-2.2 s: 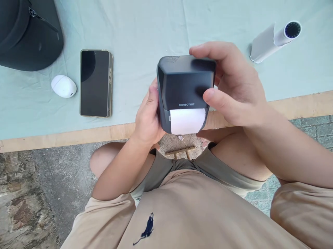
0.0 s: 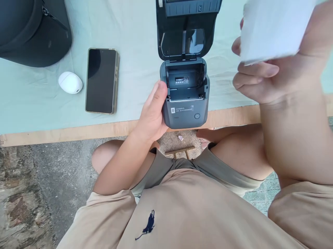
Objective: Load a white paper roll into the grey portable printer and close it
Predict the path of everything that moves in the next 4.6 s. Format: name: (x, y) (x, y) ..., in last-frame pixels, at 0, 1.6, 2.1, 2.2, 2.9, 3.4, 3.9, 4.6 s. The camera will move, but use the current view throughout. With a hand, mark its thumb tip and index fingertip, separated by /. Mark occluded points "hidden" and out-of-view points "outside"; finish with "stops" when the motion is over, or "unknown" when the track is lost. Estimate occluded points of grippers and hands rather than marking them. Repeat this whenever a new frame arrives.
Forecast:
thick white paper roll: (276, 29) (220, 66) stops
thin white paper roll with wide black core: hidden (271, 42) (274, 46) (277, 41) (193, 79) (183, 89) (184, 93) (188, 101)
left hand: (162, 78)/(187, 79) (157, 75)/(186, 74) (159, 73)/(188, 75) (158, 73)/(190, 78) (172, 83)/(181, 70) (167, 79)/(179, 73) (181, 101)/(176, 79) (188, 112)/(179, 83)
right hand: (285, 24)/(252, 48) (256, 60)/(271, 26) (286, 36)/(251, 37) (294, 28)/(257, 27) (206, 81)/(196, 80) (194, 98)/(189, 103) (198, 102)/(197, 88) (215, 83)/(209, 62)

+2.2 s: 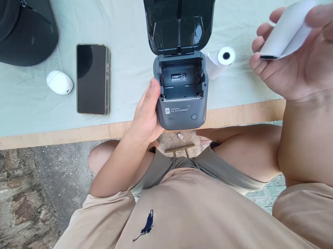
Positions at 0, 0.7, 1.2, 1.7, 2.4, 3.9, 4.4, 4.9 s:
grey portable printer: (181, 86) (181, 92) (180, 89) (180, 87) (181, 86) (184, 94) stops
thin white paper roll with wide black core: (285, 31) (189, 77) (177, 89) (179, 94) (184, 102) (185, 123) (183, 115) (185, 94)
left hand: (150, 71)/(186, 75) (165, 82)/(176, 67) (159, 78)/(174, 70) (176, 101)/(171, 76) (184, 114)/(174, 81) (149, 78)/(177, 75) (148, 79)/(175, 81) (163, 87)/(178, 83)
right hand: (305, 15)/(262, 15) (204, 79)/(192, 78) (190, 98)/(185, 103) (195, 102)/(193, 87) (212, 82)/(206, 57) (211, 95)/(202, 54) (211, 99)/(215, 51) (203, 81)/(196, 76)

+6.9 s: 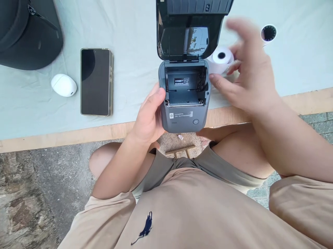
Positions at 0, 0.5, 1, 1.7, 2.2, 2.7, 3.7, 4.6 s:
thick white paper roll: (219, 61) (254, 58) (220, 75) (178, 96) (184, 98) (189, 103) (189, 122) (183, 120)
left hand: (160, 86)/(179, 84) (156, 86)/(175, 89) (167, 84)/(181, 79) (165, 88)/(174, 83) (180, 99)/(175, 81) (186, 114)/(180, 84) (171, 95)/(175, 76) (159, 81)/(175, 74)
right hand: (213, 80)/(212, 41) (248, 51)/(230, 35) unknown

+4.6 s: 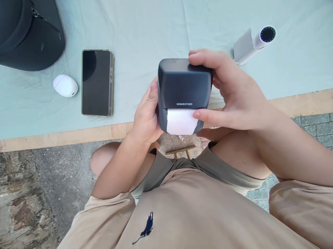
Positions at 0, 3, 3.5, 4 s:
thick white paper roll: (182, 121) (227, 77) stops
thin white paper roll with wide black core: (255, 44) (268, 33) (281, 35) (195, 80)
left hand: (158, 82)/(174, 75) (169, 89)/(179, 74) (170, 89)/(180, 78) (174, 90)/(180, 79)
right hand: (196, 116)/(185, 63) (255, 53)/(268, 6) (275, 30)/(288, 2) (201, 86)/(196, 81)

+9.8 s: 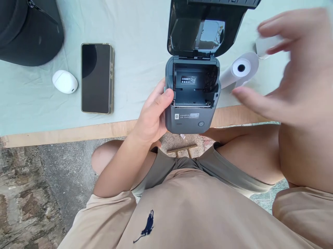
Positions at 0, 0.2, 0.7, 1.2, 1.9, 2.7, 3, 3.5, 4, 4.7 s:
grey portable printer: (192, 91) (192, 90) (193, 89) (191, 91) (190, 93) (185, 88) (184, 87) (185, 88) (189, 89) (193, 92)
thick white paper roll: (237, 72) (238, 74) (258, 50) (230, 66) (193, 86) (187, 97) (184, 98) (186, 97) (191, 100) (194, 119)
left hand: (171, 85)/(189, 83) (171, 85)/(186, 79) (175, 82)/(189, 88) (174, 84)/(188, 75) (177, 87)/(189, 74) (182, 101)/(178, 78) (184, 103)/(177, 79) (189, 110)/(180, 83) (189, 116)/(180, 81) (188, 120)/(180, 83)
right hand: (234, 95)/(255, 33) (222, 87)/(226, 62) (253, 55)/(257, 32) unknown

